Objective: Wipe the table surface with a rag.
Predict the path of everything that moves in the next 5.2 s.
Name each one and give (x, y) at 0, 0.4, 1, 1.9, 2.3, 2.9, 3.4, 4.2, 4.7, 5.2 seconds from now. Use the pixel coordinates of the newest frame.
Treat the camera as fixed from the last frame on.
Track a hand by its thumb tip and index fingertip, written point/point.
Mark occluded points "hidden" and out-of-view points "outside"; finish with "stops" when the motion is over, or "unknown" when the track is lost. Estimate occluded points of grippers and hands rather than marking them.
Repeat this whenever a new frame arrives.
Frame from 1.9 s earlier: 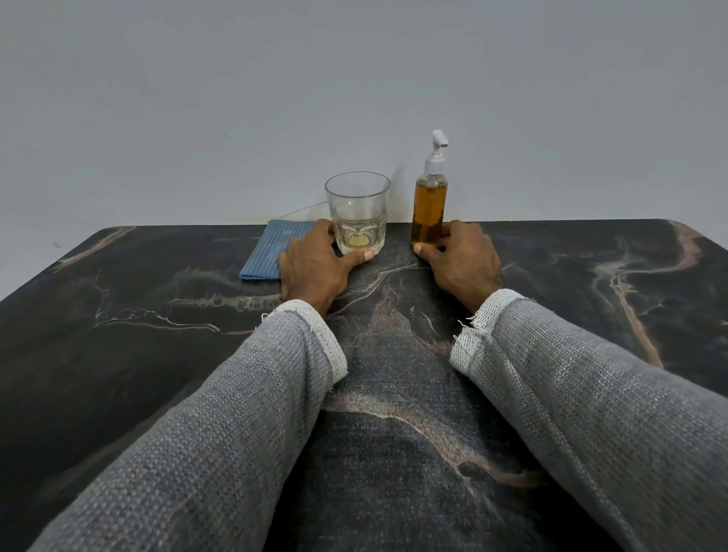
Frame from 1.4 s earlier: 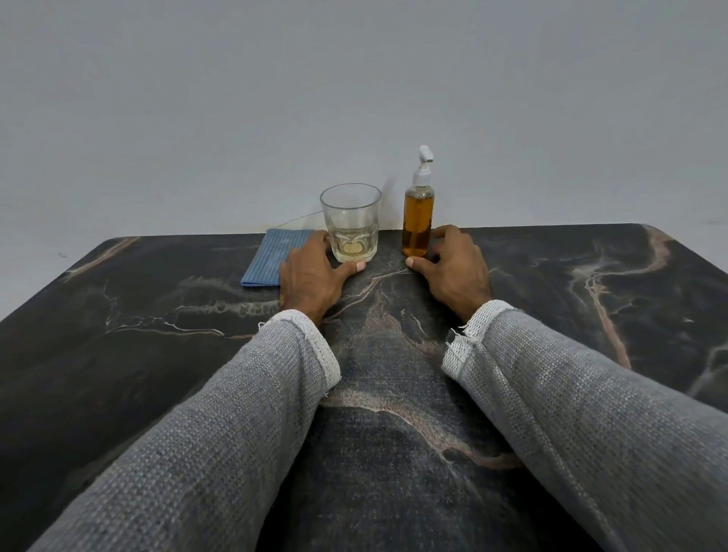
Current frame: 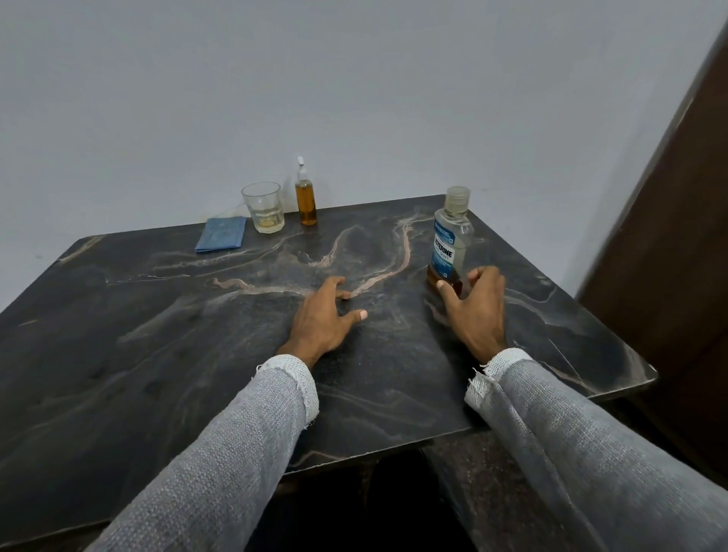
Listerine mouthwash bottle: (450, 242) (407, 244) (377, 225) (348, 183) stops
folded blue rag: (222, 234) (222, 234) (222, 234) (222, 234) (222, 234) (222, 234) (222, 234) (214, 231) (233, 238) (326, 276)
left hand: (366, 310)/(342, 276) (358, 306)/(340, 275) (312, 282)/(296, 258) (308, 259)/(298, 234) (308, 259)/(299, 236) (307, 259)/(296, 234) (235, 271)/(226, 251) (220, 281)/(207, 261) (218, 282)/(211, 267) (243, 315)/(240, 292)
right hand: (443, 284)/(469, 276) (406, 283)/(422, 265) (371, 262)/(383, 238) (346, 212)/(350, 197) (346, 209)/(350, 195) (352, 200)/(365, 181) (262, 239)/(267, 233) (219, 240)/(214, 232) (247, 231)/(249, 231) (352, 271)/(352, 272)

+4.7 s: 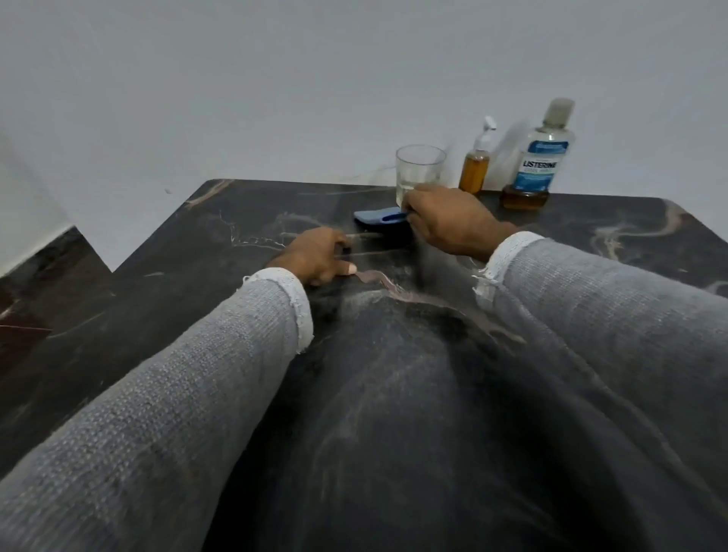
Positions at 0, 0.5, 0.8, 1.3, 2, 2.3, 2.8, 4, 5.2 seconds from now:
folded blue rag: (382, 216) (525, 306) (545, 356) (490, 312) (489, 357) (462, 303) (467, 354) (491, 301) (328, 312)
left hand: (356, 270)/(348, 246) (400, 336)/(393, 298) (413, 380)/(399, 316) (413, 375)/(399, 301) (414, 377)/(401, 302) (413, 377)/(400, 304) (391, 360)/(389, 281) (328, 293)/(348, 273) (297, 283)/(316, 263)
right hand: (406, 211)/(405, 210) (584, 316)/(575, 313) (575, 385)/(570, 369) (486, 319)/(488, 283) (494, 374)/(480, 327) (454, 305)/(452, 276) (463, 363)/(451, 321) (478, 298)/(486, 276) (303, 315)/(305, 288)

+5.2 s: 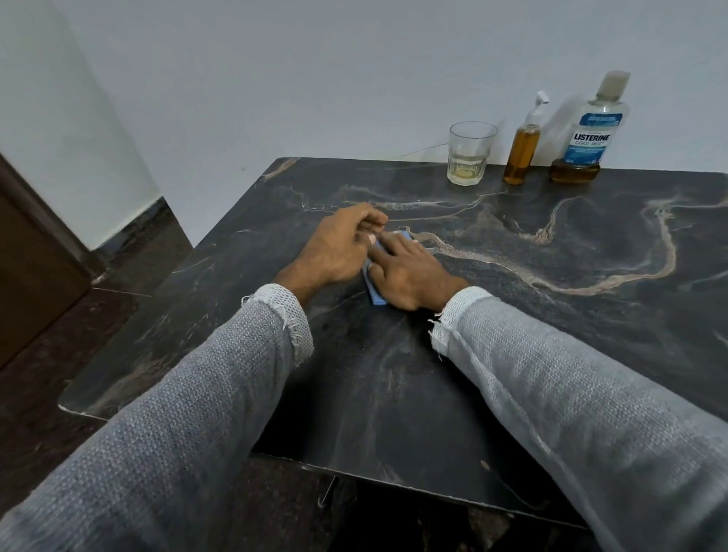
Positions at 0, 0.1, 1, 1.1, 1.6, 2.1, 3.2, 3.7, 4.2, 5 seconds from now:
folded blue rag: (387, 265) (398, 264) (488, 263) (492, 279) (559, 229) (489, 260) (527, 233) (439, 257) (448, 301) (471, 274)
left hand: (366, 234)/(382, 219) (372, 239)/(387, 225) (453, 292)/(444, 247) (455, 294)/(443, 246) (454, 288)/(422, 235) (450, 267)/(421, 235) (440, 267)/(410, 225) (446, 236)/(408, 218) (446, 226)/(408, 216) (401, 268)/(396, 222)
right hand: (369, 262)/(368, 245) (386, 261)/(381, 239) (475, 258)/(470, 236) (479, 275)/(468, 250) (543, 225)/(550, 212) (481, 251)/(478, 228) (513, 229)/(516, 215) (424, 256)/(424, 233) (434, 305)/(422, 267) (450, 270)/(456, 243)

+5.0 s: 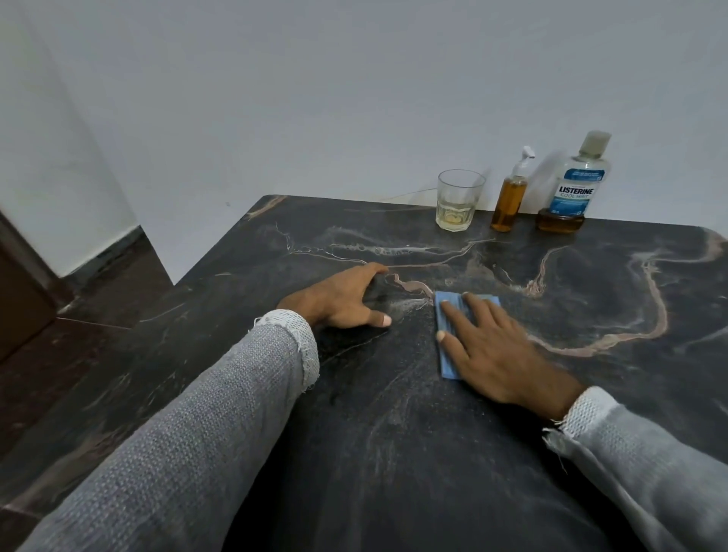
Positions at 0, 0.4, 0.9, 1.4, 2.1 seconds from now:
folded blue rag: (464, 330) (393, 273) (405, 244) (399, 216) (398, 215)
left hand: (391, 322)/(385, 270) (370, 309)/(371, 264) (374, 292)/(372, 245) (376, 291)/(384, 240) (377, 297)/(383, 244)
right hand: (443, 328)/(447, 295) (378, 268)/(386, 250) (379, 266)/(385, 247) (375, 233)/(382, 218) (385, 235)/(392, 212)

